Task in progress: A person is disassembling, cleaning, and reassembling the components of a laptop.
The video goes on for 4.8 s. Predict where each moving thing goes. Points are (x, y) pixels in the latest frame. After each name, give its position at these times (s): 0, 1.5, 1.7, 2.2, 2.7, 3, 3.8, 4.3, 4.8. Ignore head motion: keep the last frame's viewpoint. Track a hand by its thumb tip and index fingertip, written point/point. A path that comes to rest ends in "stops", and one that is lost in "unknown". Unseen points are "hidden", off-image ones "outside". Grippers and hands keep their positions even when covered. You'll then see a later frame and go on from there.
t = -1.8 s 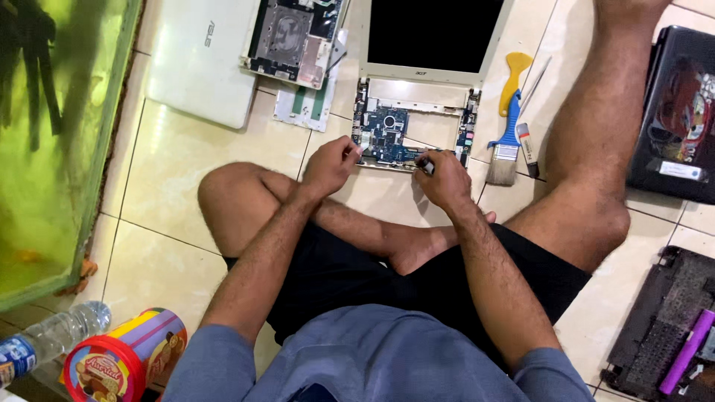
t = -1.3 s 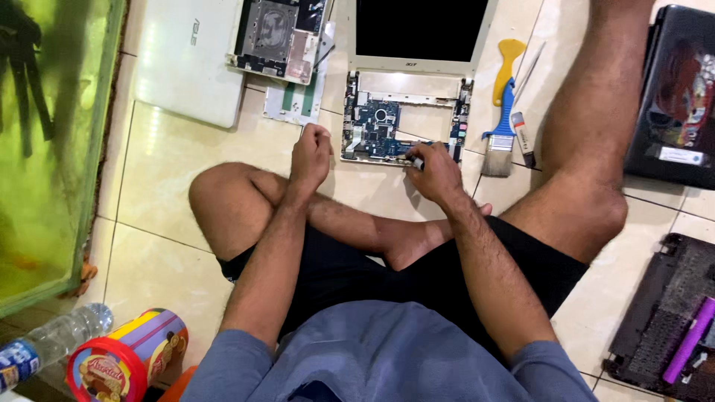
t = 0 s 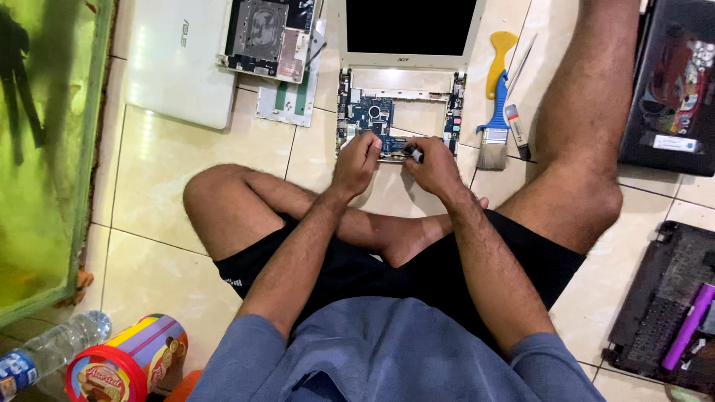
black and silver precision screwdriver: (411, 153) (438, 148) (440, 147) (442, 145) (420, 150) (415, 152) (429, 145) (427, 146) (420, 154)
left hand: (379, 140)/(377, 152) (395, 154)/(389, 148) (393, 153)/(388, 148) (392, 156)/(389, 149) (375, 150)/(385, 137) (374, 151)/(385, 140) (385, 152)/(387, 148) (387, 157)/(387, 151) (380, 162)/(385, 139)
right hand: (405, 158)/(405, 147) (439, 141)/(439, 141) (444, 140)/(442, 140) (438, 143)/(459, 123) (412, 150)/(424, 139) (405, 151)/(416, 143) (428, 140)/(444, 131) (424, 146)/(438, 135) (412, 152)/(420, 146)

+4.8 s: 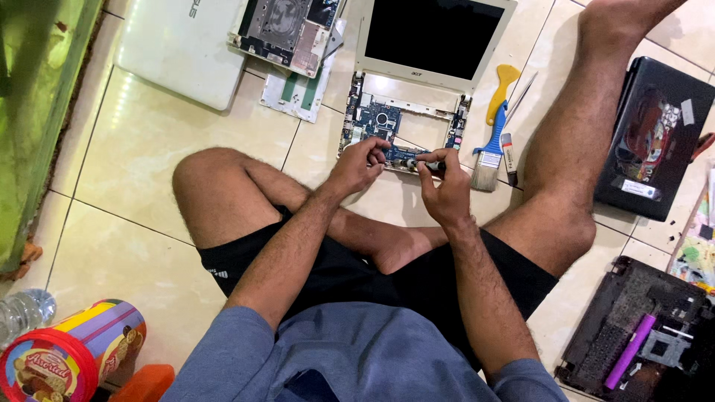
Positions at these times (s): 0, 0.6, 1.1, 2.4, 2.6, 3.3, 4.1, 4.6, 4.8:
black and silver precision screwdriver: (428, 166) (422, 167) (404, 158) hidden hidden hidden hidden hidden hidden
left hand: (382, 168)/(389, 147) (383, 163)/(390, 145) (383, 166)/(388, 161) (386, 162)/(386, 170) (387, 168)/(390, 171) (384, 173)/(384, 172) (381, 185)/(388, 172) (315, 112)/(311, 102) (314, 107)/(311, 105)
right hand: (421, 163)/(430, 159) (413, 164)/(421, 163) (404, 160)/(403, 152) (401, 160)/(397, 142) (399, 153)/(403, 139) (394, 156)/(394, 144) (397, 162)/(393, 144) (398, 165)/(396, 154) (408, 166)/(400, 158)

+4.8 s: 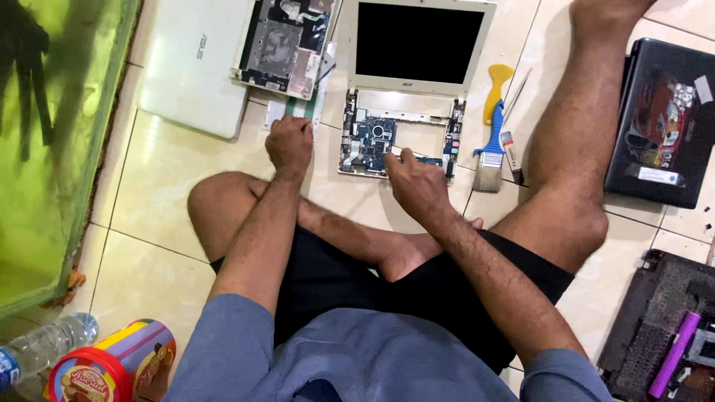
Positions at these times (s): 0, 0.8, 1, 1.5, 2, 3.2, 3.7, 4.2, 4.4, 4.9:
black and silver precision screwdriver: hidden hidden hidden hidden hidden hidden (400, 167) (449, 170) (446, 167) (444, 160)
left hand: (311, 126)/(309, 123) (383, 156)/(381, 161) (384, 157)/(382, 160) (381, 153)/(382, 161) (381, 153)/(381, 161) (383, 168)/(381, 172) (382, 170)/(379, 170) (379, 155)/(378, 160) (384, 156)/(383, 155) (381, 150)/(382, 151)
right hand: (398, 172)/(391, 165) (400, 171)/(400, 170) (400, 175)/(396, 172) (395, 177)/(381, 137) (388, 170)/(377, 151) (394, 169)/(400, 167) (408, 174)/(404, 156) (436, 166)/(440, 161) (433, 162)/(436, 157) (430, 158)/(439, 153)

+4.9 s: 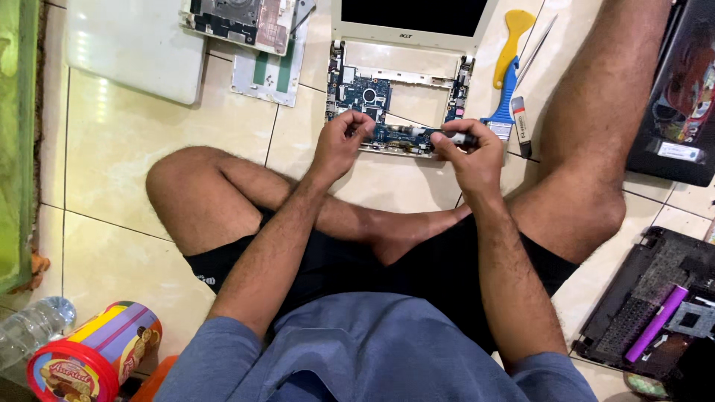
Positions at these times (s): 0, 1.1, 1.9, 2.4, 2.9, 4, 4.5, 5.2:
black and silver precision screwdriver: (449, 137) (396, 116) (457, 152) (442, 128) (442, 126) (438, 124) (435, 121) (486, 153)
left hand: (376, 122)/(377, 123) (374, 164)/(374, 151) (369, 126)/(367, 133) (386, 120)/(387, 116) (388, 121)/(388, 114) (384, 115)/(385, 108) (385, 117)/(385, 95) (391, 151)/(416, 139)
right hand: (433, 135)/(443, 128) (388, 130)/(390, 121) (437, 145)/(435, 135) (437, 122)/(435, 119) (439, 120)/(437, 118) (439, 120)/(436, 116) (434, 122)/(434, 112) (468, 149)/(487, 140)

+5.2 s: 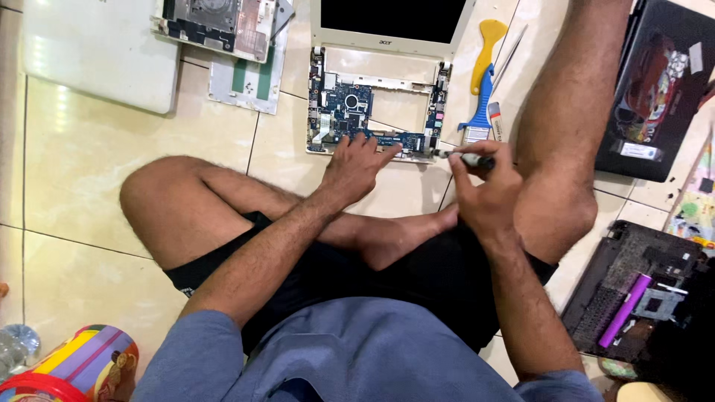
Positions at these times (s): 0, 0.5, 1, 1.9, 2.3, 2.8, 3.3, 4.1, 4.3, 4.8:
black and silver precision screwdriver: (469, 159) (447, 163) (434, 167) (415, 157) (422, 155) (424, 150) (426, 146) (438, 140) (440, 134) (449, 151)
left hand: (376, 158)/(400, 146) (382, 161)/(406, 148) (383, 163)/(407, 147) (381, 170)/(405, 152) (371, 142)/(383, 119) (370, 136)/(381, 122) (362, 132)/(380, 121) (367, 134)/(380, 126) (357, 138)/(363, 126) (349, 125)/(353, 140)
right hand: (452, 155)/(470, 147) (434, 160)/(450, 156) (424, 167)/(430, 164) (416, 155)/(417, 151) (423, 160)/(420, 146) (422, 155)/(423, 151) (428, 149)/(427, 141) (426, 150)/(439, 137) (425, 149)/(439, 136) (458, 136)/(437, 136)

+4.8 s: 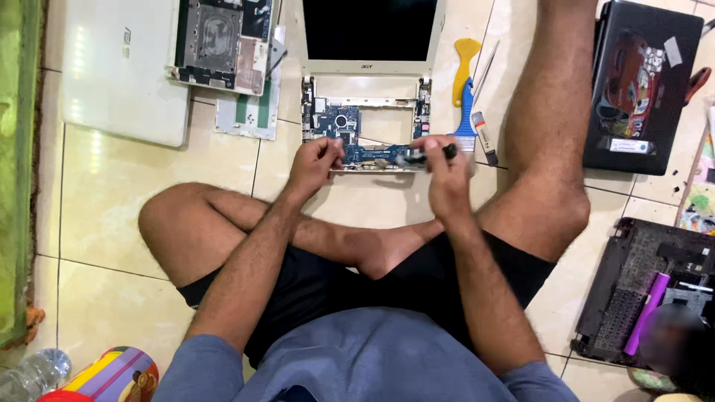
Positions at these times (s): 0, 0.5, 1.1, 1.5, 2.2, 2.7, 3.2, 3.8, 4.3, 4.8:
black and silver precision screwdriver: (429, 155) (400, 151) (405, 147) (404, 146) (406, 146) (415, 145) (419, 144) (410, 152) (379, 154) (369, 157)
left hand: (339, 142)/(345, 155) (345, 147)/(342, 145) (344, 144)/(346, 146) (346, 149)/(348, 152) (352, 160)/(354, 158) (343, 148)/(346, 142) (349, 171)/(356, 187) (352, 161)/(358, 165) stops
right hand: (435, 140)/(417, 142) (394, 147)/(387, 142) (402, 143)/(395, 139) (398, 145)/(402, 134) (399, 147)/(412, 132) (406, 143)/(421, 132) (415, 140)/(435, 131) (402, 147)/(418, 138) (376, 152)/(382, 145) (368, 157)/(362, 153)

